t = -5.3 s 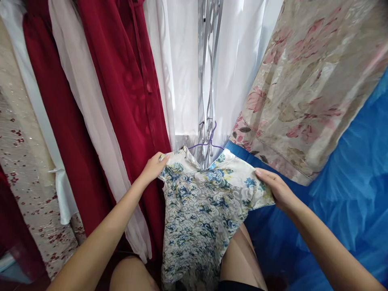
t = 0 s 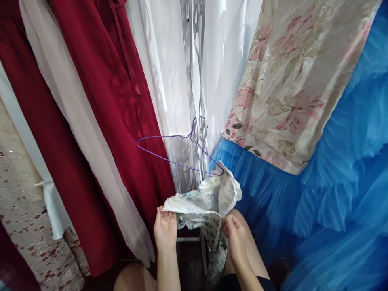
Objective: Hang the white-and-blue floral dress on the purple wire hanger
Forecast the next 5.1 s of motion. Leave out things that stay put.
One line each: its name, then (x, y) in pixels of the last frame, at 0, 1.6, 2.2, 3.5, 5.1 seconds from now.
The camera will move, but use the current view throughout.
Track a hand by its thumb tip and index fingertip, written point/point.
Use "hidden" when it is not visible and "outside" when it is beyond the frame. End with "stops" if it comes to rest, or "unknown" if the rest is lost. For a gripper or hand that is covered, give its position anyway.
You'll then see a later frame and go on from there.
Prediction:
white-and-blue floral dress: (207, 212) (210, 247) (194, 198) (208, 209) (207, 200)
purple wire hanger: (185, 150) (185, 150) (185, 150) (199, 148) (210, 148)
right hand: (223, 214)/(227, 227) (224, 224)/(227, 225) (219, 175)/(214, 174) (257, 161)/(238, 161) (224, 243)/(216, 228)

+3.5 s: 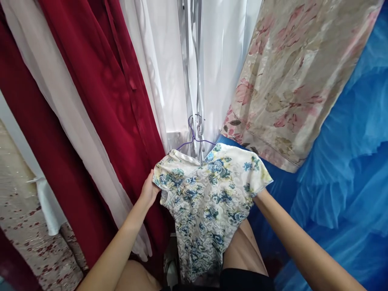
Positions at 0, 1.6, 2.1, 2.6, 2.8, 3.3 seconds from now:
white-and-blue floral dress: (203, 206) (201, 197) (205, 200) (207, 202) (204, 198) (203, 200)
purple wire hanger: (194, 145) (205, 146) (200, 150) stops
right hand: (253, 159)/(235, 159) (217, 240)/(209, 226) (246, 211)/(249, 199) (251, 181)/(254, 175) (231, 201)/(232, 195) (214, 212)/(215, 222)

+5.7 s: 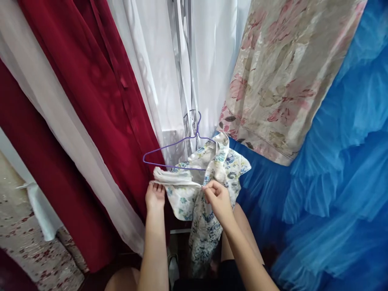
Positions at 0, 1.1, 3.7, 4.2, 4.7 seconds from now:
white-and-blue floral dress: (206, 194) (222, 242) hidden hidden (188, 202)
left hand: (155, 186)/(156, 187) (190, 232)/(184, 230) unknown
right hand: (204, 188)/(207, 195) (239, 232)/(230, 224) unknown

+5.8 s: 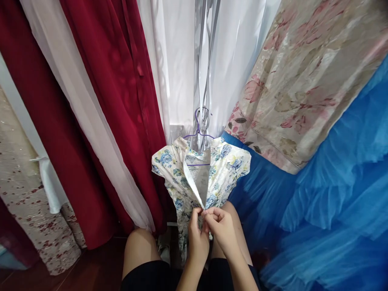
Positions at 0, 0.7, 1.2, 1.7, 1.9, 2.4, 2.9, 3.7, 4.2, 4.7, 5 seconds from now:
white-and-blue floral dress: (199, 190) (198, 188) (191, 181) (201, 198) (192, 210) (204, 249) (233, 241) (205, 194) (198, 192) (197, 182) (164, 222)
purple wire hanger: (199, 144) (199, 144) (199, 144) (199, 144) (199, 144) (199, 144) (199, 144) (199, 144) (197, 135) (190, 126) (147, 170)
left hand: (207, 218)/(206, 214) (196, 180)/(197, 172) (170, 138)/(172, 140) (156, 177)/(156, 180) (153, 195)/(155, 197) (204, 218)/(204, 201) (187, 235)/(180, 242) (162, 183)/(157, 187) (161, 140)/(157, 135) (171, 138)/(168, 141) (156, 140)/(164, 152)
right hand: (203, 213)/(204, 221) (203, 153)/(202, 157) (197, 166)/(200, 172) (204, 199)/(207, 205) (215, 211)/(219, 222) (204, 229)/(205, 233) (254, 207)/(269, 212) (227, 150)/(228, 150) (229, 150)/(224, 153) (245, 126)/(229, 134) (220, 246)/(191, 198)

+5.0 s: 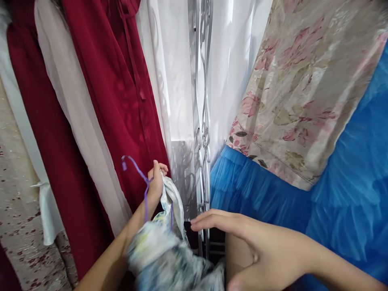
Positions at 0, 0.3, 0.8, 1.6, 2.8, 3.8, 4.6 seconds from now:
white-and-blue floral dress: (167, 255) (159, 256) (210, 217) (203, 223) (201, 217) (208, 211) (209, 209)
purple wire hanger: (147, 194) (163, 202) (230, 162) (208, 161) stops
left hand: (157, 160)/(166, 171) (201, 167)/(207, 180) (177, 181)/(190, 186) (181, 228)/(179, 220) (200, 247)/(197, 237) (213, 246)/(214, 259) (221, 272)/(224, 282)
right hand: outside/(194, 230) (214, 231)/(209, 184) (260, 197)/(262, 173) (244, 187)/(241, 161) (215, 231)/(215, 240) (215, 240)/(218, 252) (217, 179)/(219, 188)

